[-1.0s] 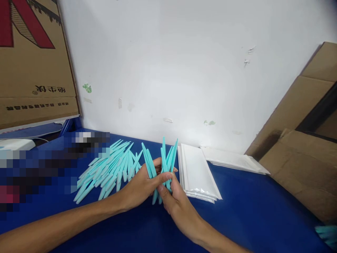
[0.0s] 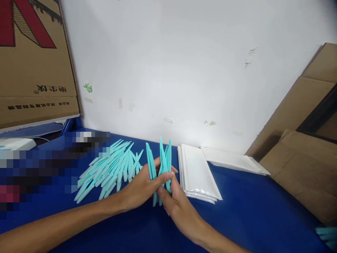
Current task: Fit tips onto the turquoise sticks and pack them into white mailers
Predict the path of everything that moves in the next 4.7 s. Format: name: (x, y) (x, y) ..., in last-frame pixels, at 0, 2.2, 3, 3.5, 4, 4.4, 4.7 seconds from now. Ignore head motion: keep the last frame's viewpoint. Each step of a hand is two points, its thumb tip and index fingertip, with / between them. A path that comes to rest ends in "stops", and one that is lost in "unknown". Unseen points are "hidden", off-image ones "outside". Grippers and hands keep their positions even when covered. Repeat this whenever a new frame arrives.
bundle of turquoise sticks: (160, 167) (166, 183) (166, 176) (162, 170) (150, 156) (156, 161) (164, 169)
white bubble mailer: (233, 160) (233, 160) (232, 158) (268, 141) (240, 169) (195, 214) (194, 215)
left hand: (174, 172)/(176, 170) (184, 192)/(174, 195) (181, 181)/(172, 190) (180, 176)/(168, 190) (166, 158)/(155, 173) (171, 163)/(167, 174) (175, 175)/(168, 179)
right hand: (158, 182)/(155, 171) (155, 149)/(148, 152) (259, 165)/(263, 166) (333, 141)/(333, 139) unknown

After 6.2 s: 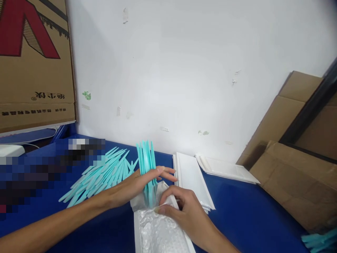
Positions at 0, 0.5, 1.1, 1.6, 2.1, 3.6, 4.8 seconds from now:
bundle of turquoise sticks: (148, 169) (147, 169) (152, 177) (151, 174) (156, 177) (164, 171) (173, 170)
white bubble mailer: (161, 228) (163, 229) (162, 232) (163, 229) (163, 231) (177, 218) (176, 214)
left hand: (164, 166)/(177, 182) (162, 165)/(175, 173) (166, 178)/(178, 177) (164, 172)/(177, 173) (172, 185)/(173, 191) (153, 156)/(160, 150) (172, 187)/(167, 154)
right hand: (157, 209)/(161, 209) (158, 207)/(162, 207) (158, 208)/(163, 209) (160, 204)/(164, 204) (159, 204)/(166, 203) (180, 184)/(182, 184) (192, 178)/(193, 170)

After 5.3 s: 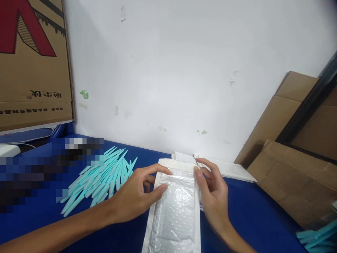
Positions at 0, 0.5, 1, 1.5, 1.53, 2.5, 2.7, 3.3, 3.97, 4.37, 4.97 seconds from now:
white bubble mailer: (175, 212) (169, 211) (167, 214) (167, 214) (167, 214) (252, 208) (236, 212) (199, 179) stops
left hand: (169, 185)/(170, 176) (166, 172)/(161, 151) (163, 169)/(164, 170) (164, 171)/(165, 169) (164, 172)/(166, 169) (167, 208)/(179, 203) (169, 216)/(184, 195) (165, 216)/(184, 196) (159, 196)/(168, 187) unknown
right hand: (196, 171)/(195, 161) (188, 168)/(184, 165) (197, 171)/(184, 171) (188, 172)/(181, 168) (189, 172)/(181, 169) (243, 151)/(244, 160) (229, 157)/(230, 164) (180, 147)/(181, 143) (190, 145)/(189, 146) (223, 159)/(220, 162) (213, 163)/(211, 165)

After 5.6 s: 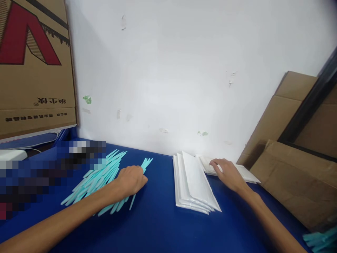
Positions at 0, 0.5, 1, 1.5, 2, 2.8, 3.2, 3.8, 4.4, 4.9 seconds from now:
bundle of turquoise sticks: (133, 183) (136, 169) (147, 156) (148, 164) (149, 165) (146, 165) (149, 167) (151, 167) (153, 172) (149, 174)
left hand: (143, 178)/(138, 183) (148, 155)/(144, 159) (154, 160)/(153, 162) (155, 162)/(154, 164) (156, 163)/(157, 171) (155, 160)/(153, 172) (156, 163)/(153, 176) (159, 164)/(155, 176) (163, 172)/(157, 181) (159, 173)/(155, 181)
right hand: (213, 164)/(210, 166) (213, 162)/(209, 162) (206, 164)/(200, 163) (203, 166)/(198, 165) (202, 167)/(198, 166) (200, 169)/(196, 168) (200, 169)/(196, 169) (199, 169)/(195, 169) (182, 163)/(182, 134) (152, 174)/(142, 155)

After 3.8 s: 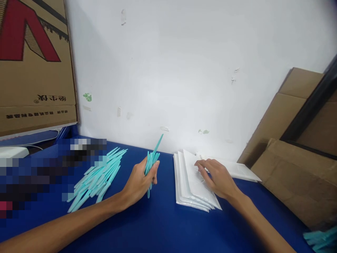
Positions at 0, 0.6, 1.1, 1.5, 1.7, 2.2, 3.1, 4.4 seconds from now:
bundle of turquoise sticks: (151, 165) (154, 170) (150, 172) (155, 177) (150, 175) (146, 179) (162, 174) (162, 175)
left hand: (159, 162)/(156, 174) (163, 170)/(158, 179) (159, 171)/(155, 178) (161, 177)/(158, 186) (155, 177)/(155, 181) (145, 180)/(150, 181) (157, 159)/(161, 162) (159, 163)/(160, 164)
right hand: (200, 167)/(196, 167) (183, 161)/(182, 132) (152, 172)/(142, 153) (156, 170)/(154, 170) (159, 174)/(158, 173) (159, 187)/(156, 182) (163, 182)/(156, 196) (164, 181)/(157, 194)

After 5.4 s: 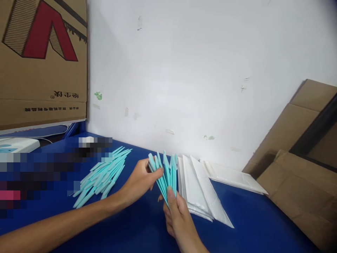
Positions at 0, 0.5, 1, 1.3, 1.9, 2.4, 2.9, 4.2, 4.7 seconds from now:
white bubble mailer: (210, 191) (210, 191) (210, 191) (210, 191) (210, 191) (210, 191) (210, 191) (197, 184) (197, 182)
bundle of turquoise sticks: (166, 179) (167, 179) (166, 179) (164, 179) (162, 181) (133, 154) (144, 161) (148, 161) (173, 185)
single turquoise stick: hidden hidden hidden hidden (171, 177) (162, 182) (147, 202) stops
single turquoise stick: hidden hidden hidden hidden (174, 175) (165, 180) (150, 195) stops
stack of white mailers: (193, 190) (193, 190) (193, 190) (193, 190) (193, 190) (193, 190) (193, 190) (186, 192) (191, 195)
left hand: (165, 170)/(161, 175) (167, 170)/(163, 173) (170, 172)/(167, 173) (170, 175)/(164, 181) (169, 170)/(164, 179) (142, 142)/(139, 146) (162, 156)/(146, 167) (162, 160)/(152, 169) (187, 189)/(178, 189)
right hand: (169, 187)/(160, 199) (170, 186)/(161, 198) (172, 187)/(159, 199) (171, 187)/(156, 200) (169, 182)/(158, 197) (159, 187)/(149, 199) (151, 207)/(155, 188) (207, 209)/(198, 185) (198, 224)/(195, 183)

